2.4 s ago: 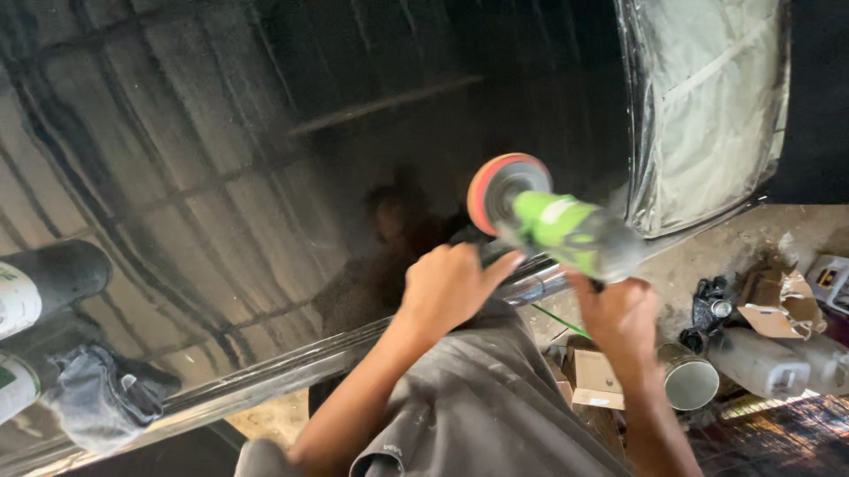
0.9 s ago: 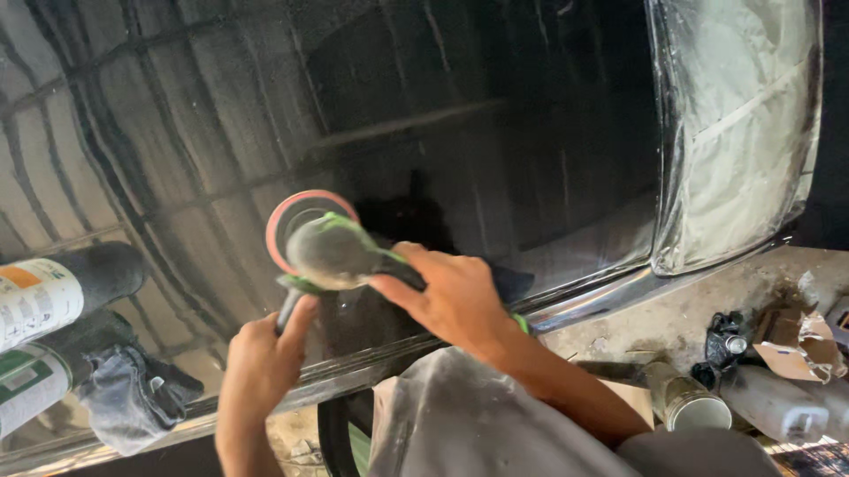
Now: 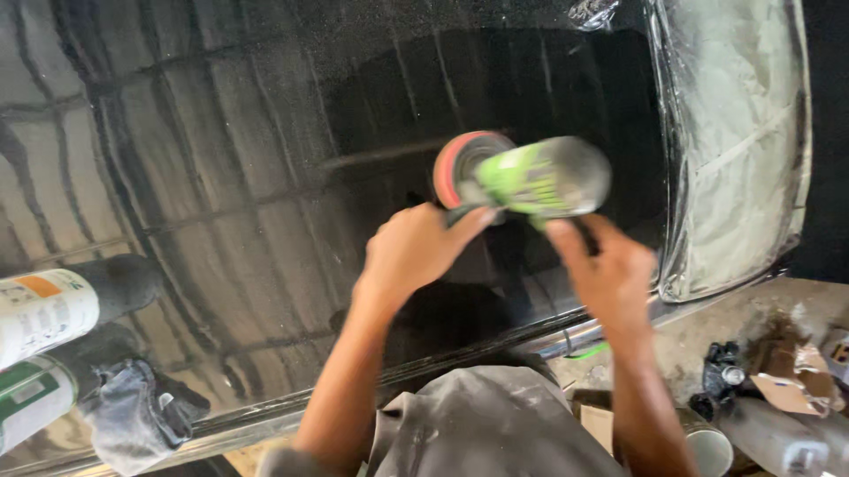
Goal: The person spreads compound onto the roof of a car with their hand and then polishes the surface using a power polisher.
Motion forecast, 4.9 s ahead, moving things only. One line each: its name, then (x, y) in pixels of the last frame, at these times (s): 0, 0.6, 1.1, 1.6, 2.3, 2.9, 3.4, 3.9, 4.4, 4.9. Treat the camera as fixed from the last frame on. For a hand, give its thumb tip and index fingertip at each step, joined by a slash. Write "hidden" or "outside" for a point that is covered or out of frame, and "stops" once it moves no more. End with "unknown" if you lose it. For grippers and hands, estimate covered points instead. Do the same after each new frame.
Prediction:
green power polisher with orange pad: (524, 179) (458, 149) (594, 118) (321, 113) (718, 93) (623, 40) (362, 87) (226, 299) (389, 311) (432, 378)
left hand: (487, 220)/(439, 244) (422, 193)/(392, 244) (561, 146)/(503, 154) (297, 167)/(276, 234) (676, 115)/(607, 148) (583, 68)/(524, 112) (333, 133)/(307, 200) (225, 343)/(230, 391) (362, 361)/(349, 389) (408, 437)/(388, 447)
right hand: (554, 222)/(568, 210) (494, 189)/(513, 178) (621, 160)/(620, 171) (361, 152)/(393, 149) (745, 135)/(737, 157) (651, 77)/(645, 104) (401, 120)/(436, 121) (268, 330)/(312, 308) (431, 361)/(451, 324) (494, 435)/(491, 385)

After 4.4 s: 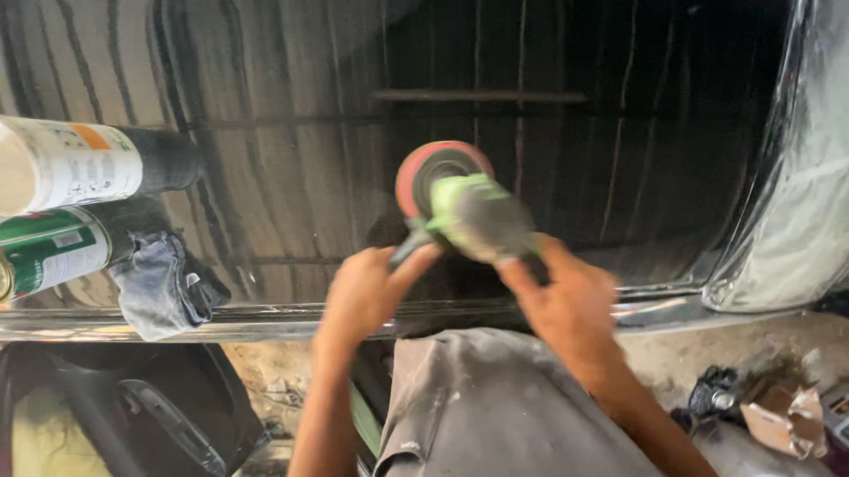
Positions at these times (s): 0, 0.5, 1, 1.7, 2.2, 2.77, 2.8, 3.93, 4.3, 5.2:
green power polisher with orange pad: (467, 212) (485, 292) (428, 337) (626, 312) (686, 315) (758, 242) (740, 233) outside (739, 14) outside
left hand: (428, 254)/(401, 283) (449, 339)/(422, 348) (411, 381)/(388, 376) (594, 338)/(531, 345) (663, 336)/(591, 332) (723, 262)/(643, 265) (703, 254)/(623, 261) (572, 29)/(496, 86) (681, 45)/(598, 89) (839, 235)/(751, 221)
right hand: (502, 264)/(526, 237) (536, 354)/(545, 309) (486, 384)/(492, 341) (641, 375)/(640, 380) (695, 377)/(692, 374) (767, 299)/(757, 305) (751, 290)/(748, 295) (629, 52)/(649, 72) (750, 61)/(760, 86) outside

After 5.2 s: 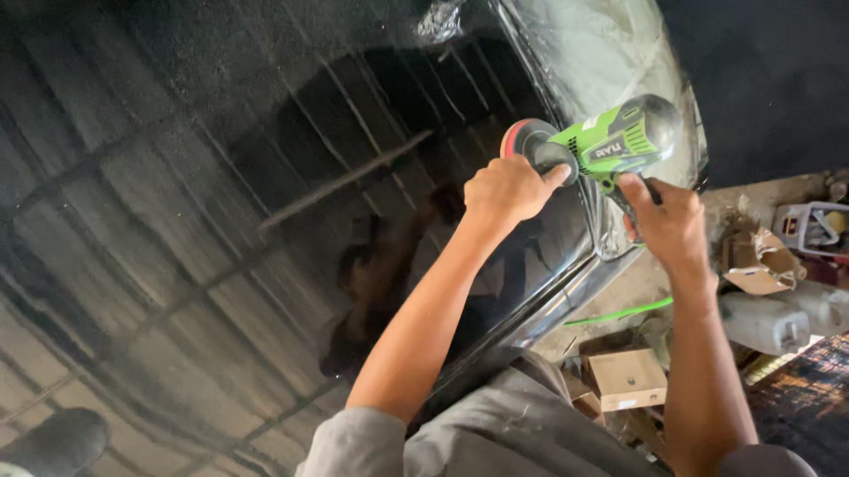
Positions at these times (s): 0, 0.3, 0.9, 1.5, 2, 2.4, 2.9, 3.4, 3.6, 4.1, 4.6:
green power polisher with orange pad: (597, 146) (485, 157) (579, 179) (515, 164) (569, 126) (593, 230) (636, 156) (660, 245) (646, 277) (509, 361) (409, 460)
left hand: (569, 167)/(519, 185) (457, 196)/(414, 240) (557, 208)/(505, 223) (490, 205)/(443, 250) (541, 151)/(493, 191) (571, 260)/(519, 276) (610, 178)/(548, 185) (634, 264)/(571, 265) (619, 300)/(560, 305) (480, 416)/(443, 440) outside
right hand: (625, 176)/(627, 202) (512, 195)/(540, 190) (612, 219)/(611, 225) (547, 199)/(574, 214) (599, 156)/(613, 186) (626, 276)/(632, 269) (657, 188)/(658, 220) (683, 284)/(673, 301) (665, 321)/(658, 343) (551, 400)/(567, 395) outside/(463, 438)

